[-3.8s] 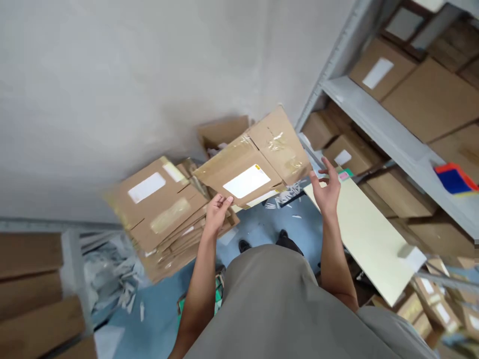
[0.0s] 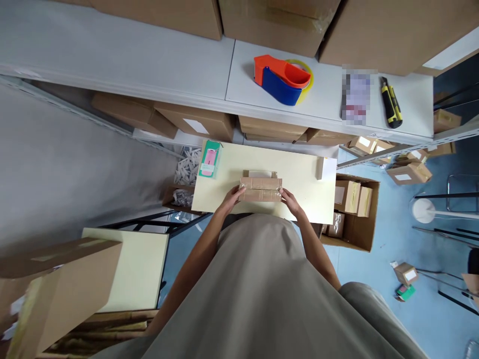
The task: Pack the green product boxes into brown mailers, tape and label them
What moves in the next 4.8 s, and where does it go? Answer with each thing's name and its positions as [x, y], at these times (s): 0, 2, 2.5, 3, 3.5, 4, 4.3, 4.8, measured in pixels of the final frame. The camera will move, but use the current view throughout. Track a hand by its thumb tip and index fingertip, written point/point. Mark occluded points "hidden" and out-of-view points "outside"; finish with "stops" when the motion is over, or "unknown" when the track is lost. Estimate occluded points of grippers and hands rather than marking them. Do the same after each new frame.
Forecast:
orange and blue tape dispenser: [283, 81] [260, 204] [261, 205] [262, 207] [258, 207] [269, 193] stops
right hand: [279, 188]/[275, 187] [260, 215]/[264, 207] [265, 218]/[266, 205] [267, 216]/[268, 207] [254, 211]/[270, 210] [261, 195]/[276, 196] [261, 192]/[275, 193] [260, 191]/[273, 192]

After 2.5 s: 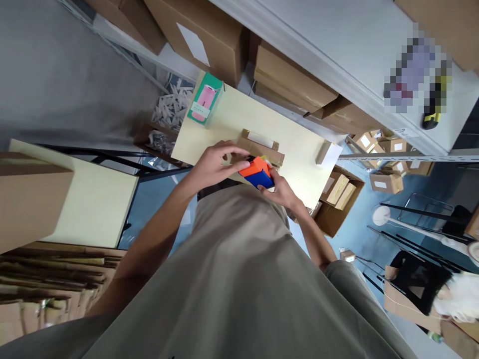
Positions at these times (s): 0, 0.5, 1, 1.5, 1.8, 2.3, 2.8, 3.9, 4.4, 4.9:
small brown cardboard mailer box: [261, 152] [261, 152] [261, 152] [261, 152] [261, 152] [254, 153] [260, 156] [263, 157] [266, 162] [266, 162]
orange and blue tape dispenser: [258, 173] [257, 175] [255, 174] [269, 163] [267, 160] [267, 159] [297, 172] [302, 175] [313, 134] outside
left hand: [250, 162]/[248, 156] [241, 161]/[243, 164] [238, 159]/[236, 162] [226, 142]/[223, 148] [229, 144]/[228, 149] [244, 139]/[247, 130] [250, 142]/[253, 136] [251, 143]/[251, 137] [298, 145]/[303, 133] [334, 71]/outside
right hand: [258, 187]/[261, 174] [260, 186]/[263, 177] [250, 177]/[266, 180] [260, 162]/[274, 168] [260, 158]/[274, 164] [259, 158]/[272, 163] [287, 173]/[301, 181] [291, 173]/[294, 174] [309, 139]/[310, 145] outside

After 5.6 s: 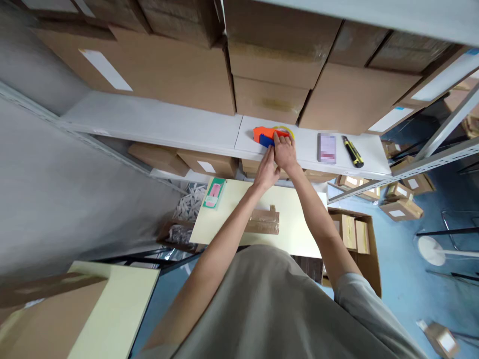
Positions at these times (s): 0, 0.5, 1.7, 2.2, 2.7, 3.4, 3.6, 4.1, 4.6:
small brown cardboard mailer box: [263, 221] [261, 217] [257, 214] [260, 218] [232, 234] outside outside outside outside
left hand: [280, 164]/[276, 141] [250, 220]/[246, 222] [238, 204]/[237, 203] [248, 224]/[241, 216] [227, 241]/[217, 220] outside outside outside outside
right hand: [274, 142]/[275, 130] [272, 218]/[277, 221] [279, 207]/[276, 207] [268, 221]/[276, 216] [245, 235]/[253, 212] [89, 349]/[71, 327] unknown

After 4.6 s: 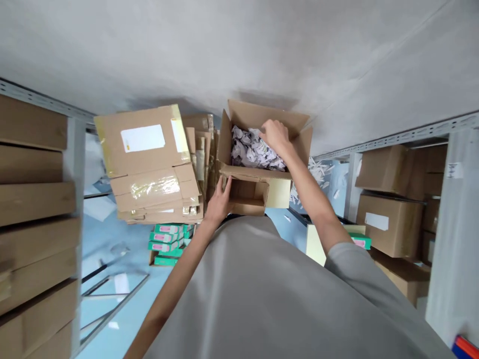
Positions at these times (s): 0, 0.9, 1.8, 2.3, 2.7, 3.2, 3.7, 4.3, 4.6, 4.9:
small brown cardboard mailer box: [246, 193] [247, 194] [247, 193] [247, 192] [247, 191] [246, 193] [247, 192] [301, 239] [337, 288] [343, 298]
crumpled white paper wad: hidden [258, 131] [255, 190] [255, 190] [255, 190] [255, 192] [255, 194] [301, 241] [334, 288] [339, 301]
crumpled white paper wad: hidden hidden hidden hidden [251, 139] [244, 192] [242, 188] [299, 233] [341, 281] [348, 293]
left hand: [232, 204]/[230, 175] [233, 202]/[237, 179] [238, 201]/[234, 174] [238, 197]/[233, 175] [239, 199]/[234, 174] [240, 200]/[235, 174] [242, 203]/[233, 173] [287, 238]/[296, 210] [323, 276]/[344, 262] [329, 283]/[351, 274]
right hand: [258, 131]/[262, 130] [256, 131]/[257, 132] [256, 169]/[258, 166] [246, 138]/[250, 138] [259, 131]/[261, 132] [259, 185]/[261, 189] [265, 196]/[267, 195] [316, 248]/[306, 250] [343, 300]/[330, 299] [346, 313]/[332, 311]

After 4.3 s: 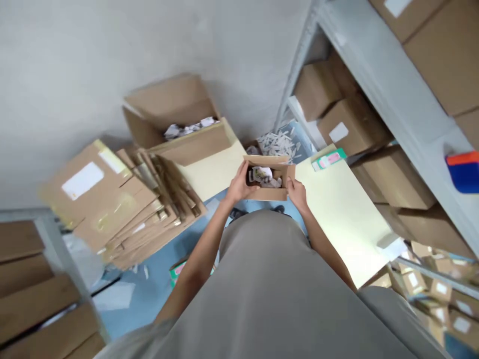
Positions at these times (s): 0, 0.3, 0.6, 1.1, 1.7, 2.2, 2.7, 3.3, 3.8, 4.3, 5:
small brown cardboard mailer box: [267, 178] [334, 201] [349, 208] [348, 204] [347, 205] [345, 205] [339, 200] [339, 201] [301, 178] [212, 172] [198, 173]
green and pink product box: [329, 160] [329, 160] [329, 160] [329, 160] [343, 167] [340, 202] [335, 199] [335, 199] [297, 176] [211, 170] [196, 169]
crumpled white paper wad: [273, 182] [334, 204] [348, 213] [352, 213] hidden hidden hidden hidden hidden hidden hidden
crumpled white paper wad: [261, 175] [332, 192] [348, 200] [349, 199] [349, 199] hidden hidden hidden hidden hidden hidden
left hand: [258, 187]/[248, 159] [317, 201]/[326, 177] [331, 205]/[343, 185] [348, 179]/[351, 168] [343, 189]/[341, 172] [333, 194]/[346, 193] [326, 189]/[339, 187] [326, 193]/[331, 187] [288, 183]/[287, 172] [205, 181]/[199, 173] [169, 158]/[154, 148]
right hand: [287, 179]/[284, 188] [348, 209]/[339, 217] [360, 219]/[350, 226] [366, 220]/[359, 219] [352, 211]/[349, 207] [350, 216]/[364, 207] [343, 212]/[351, 203] [357, 213]/[347, 216] [322, 178]/[318, 190] [226, 160]/[234, 170] [158, 119]/[168, 122]

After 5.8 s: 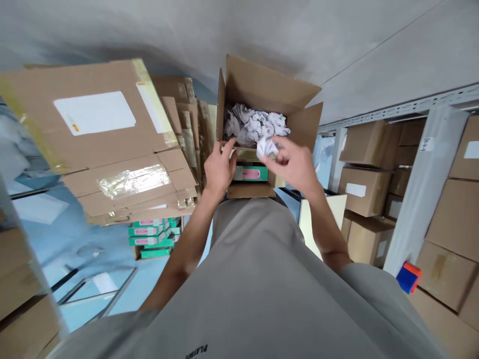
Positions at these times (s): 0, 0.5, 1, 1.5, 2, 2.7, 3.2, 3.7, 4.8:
small brown cardboard mailer box: [251, 181] [251, 181] [251, 181] [251, 181] [251, 178] [316, 220] [323, 247] [329, 249] [327, 246]
green and pink product box: [251, 174] [251, 174] [251, 174] [251, 174] [249, 176] [316, 218] [322, 245] [329, 247] hidden
crumpled white paper wad: [266, 149] [256, 171] [256, 171] [256, 171] [256, 171] [319, 217] [324, 249] [329, 248] hidden
crumpled white paper wad: hidden hidden hidden [267, 173] [246, 172] [313, 209] [324, 240] [331, 243] hidden
left hand: [237, 150]/[234, 139] [234, 152]/[232, 140] [235, 154]/[233, 141] [231, 163]/[221, 143] [234, 175]/[227, 169] [311, 211]/[306, 204] [321, 238]/[319, 232] [319, 254]/[336, 230] [325, 235]/[324, 234]

